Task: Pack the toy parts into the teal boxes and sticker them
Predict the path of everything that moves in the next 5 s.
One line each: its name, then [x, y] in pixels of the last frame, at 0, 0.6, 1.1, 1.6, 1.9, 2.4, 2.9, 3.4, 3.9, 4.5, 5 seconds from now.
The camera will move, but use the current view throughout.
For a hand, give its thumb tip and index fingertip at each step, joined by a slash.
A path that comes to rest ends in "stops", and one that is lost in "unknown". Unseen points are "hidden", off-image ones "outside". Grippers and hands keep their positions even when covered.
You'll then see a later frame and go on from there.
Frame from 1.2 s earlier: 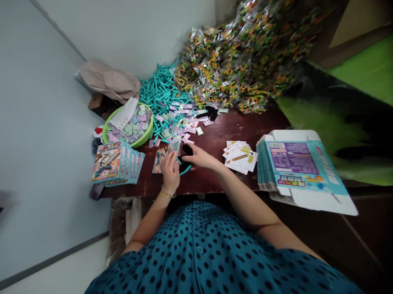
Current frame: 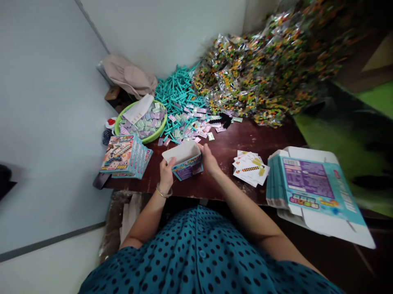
teal toy box: [186, 162] [183, 170] [184, 170] [151, 151] [107, 150] [112, 149] stops
teal toy box: [318, 191] [318, 191] [318, 191] [318, 191] [318, 191] [328, 184] [195, 168] [294, 170] [243, 164] [190, 184] [196, 192]
left hand: [175, 157]/[175, 154] [178, 165]/[183, 160] [179, 178]/[182, 170] [145, 175]/[133, 164] [129, 161]/[118, 150] [219, 189]/[219, 175] [187, 163]/[185, 162] [236, 166]/[236, 158] [224, 168]/[225, 156] [182, 172]/[179, 163] [187, 174]/[188, 169]
right hand: [198, 145]/[189, 145] [189, 166]/[180, 159] [192, 171]/[183, 165] [222, 163]/[221, 150] [245, 174]/[244, 165] [289, 189]/[287, 174] [201, 165]/[209, 150] [308, 170]/[325, 170] [261, 168]/[276, 153] [202, 174]/[205, 161] [200, 168]/[199, 169]

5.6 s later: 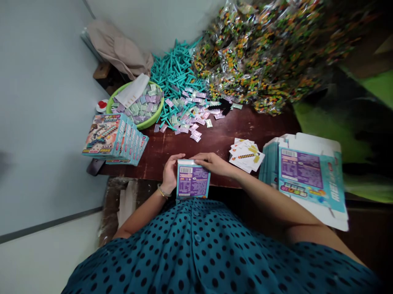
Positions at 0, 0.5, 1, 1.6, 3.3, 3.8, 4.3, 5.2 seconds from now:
teal toy box: [193, 179] [189, 174] [164, 150] [168, 152] [173, 146] [174, 146] [175, 146] hidden
small purple sachet: hidden hidden [195, 133] [194, 180] hidden hidden hidden hidden
white picture card: [247, 156] [247, 156] [247, 156] [247, 156] [179, 146] hidden hidden hidden
few white cards: hidden hidden hidden hidden [212, 164] [237, 143] [241, 149] [250, 142]
left hand: [177, 159]/[181, 157] [172, 158]/[173, 157] [180, 166]/[174, 152] [169, 148]/[172, 148] [163, 142]/[166, 151] unknown
right hand: [195, 161]/[188, 159] [196, 164]/[196, 148] [188, 144]/[188, 138] [197, 178]/[193, 176] [205, 179]/[212, 161] [252, 154]/[248, 148] [237, 142]/[240, 134] unknown

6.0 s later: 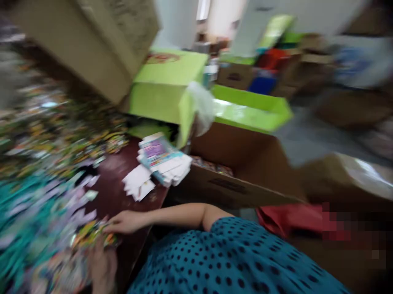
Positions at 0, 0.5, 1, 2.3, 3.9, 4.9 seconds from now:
clear bag of colorful toy parts: [93, 234] [66, 293] [54, 284] outside [99, 257] hidden
teal plastic sticks: hidden hidden [37, 185] outside [96, 254] hidden
right hand: [101, 238]/[109, 241] [51, 203]/[48, 207] [33, 190]/[39, 192] outside unknown

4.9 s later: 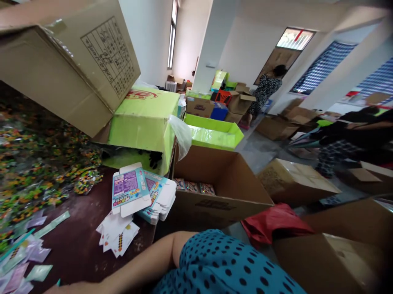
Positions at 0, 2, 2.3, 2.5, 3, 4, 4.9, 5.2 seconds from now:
black toy part: hidden [63, 292] outside outside outside hidden hidden hidden

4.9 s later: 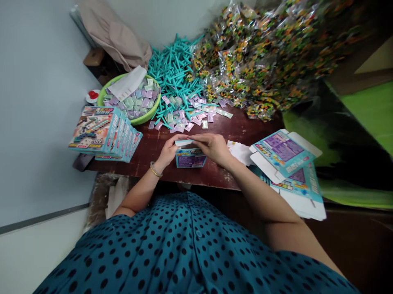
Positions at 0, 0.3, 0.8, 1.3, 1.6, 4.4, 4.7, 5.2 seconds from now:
teal toy box: [190, 154] [190, 157] [145, 123] [109, 124] [79, 126] stops
teal toy box: [284, 154] [284, 154] [284, 154] [280, 150] [273, 145] [188, 178] [182, 177] [169, 156]
left hand: [183, 145]/[188, 138] [182, 155]/[184, 148] [137, 155]/[122, 142] unknown
right hand: [192, 143]/[186, 138] [196, 158]/[188, 148] [228, 154]/[234, 139] [258, 168]/[267, 160] [265, 174]/[257, 164] [192, 156]/[188, 155] [192, 163]/[188, 156] [185, 135]/[187, 127]

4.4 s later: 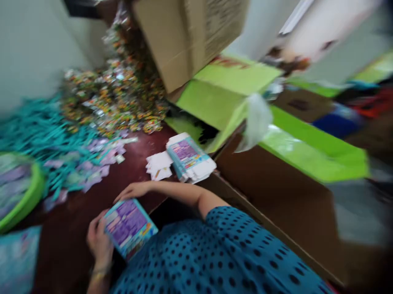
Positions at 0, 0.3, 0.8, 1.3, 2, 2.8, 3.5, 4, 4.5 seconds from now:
teal toy box: [130, 227] [117, 237] [90, 228] [80, 226] [76, 235] [99, 216] [89, 229] [104, 228] [104, 228]
clear bag of colorful toy parts: hidden hidden hidden hidden hidden hidden [148, 128] [127, 176] [111, 198]
white picture card: hidden [157, 167] [157, 167] [157, 167] [156, 166] [148, 167] hidden hidden hidden
left hand: [103, 217]/[103, 215] [83, 232]/[95, 225] [110, 231]/[100, 219] [98, 227]/[103, 220] [31, 259]/[57, 261] [58, 233]/[79, 238] [119, 227]/[114, 221] [124, 176]/[126, 172] [111, 193]/[113, 191]
right hand: [117, 204]/[114, 206] [119, 213]/[113, 207] [99, 190]/[97, 180] [152, 216]/[145, 208] [156, 170]/[158, 163] [151, 162]/[154, 164] [143, 134]/[139, 130] unknown

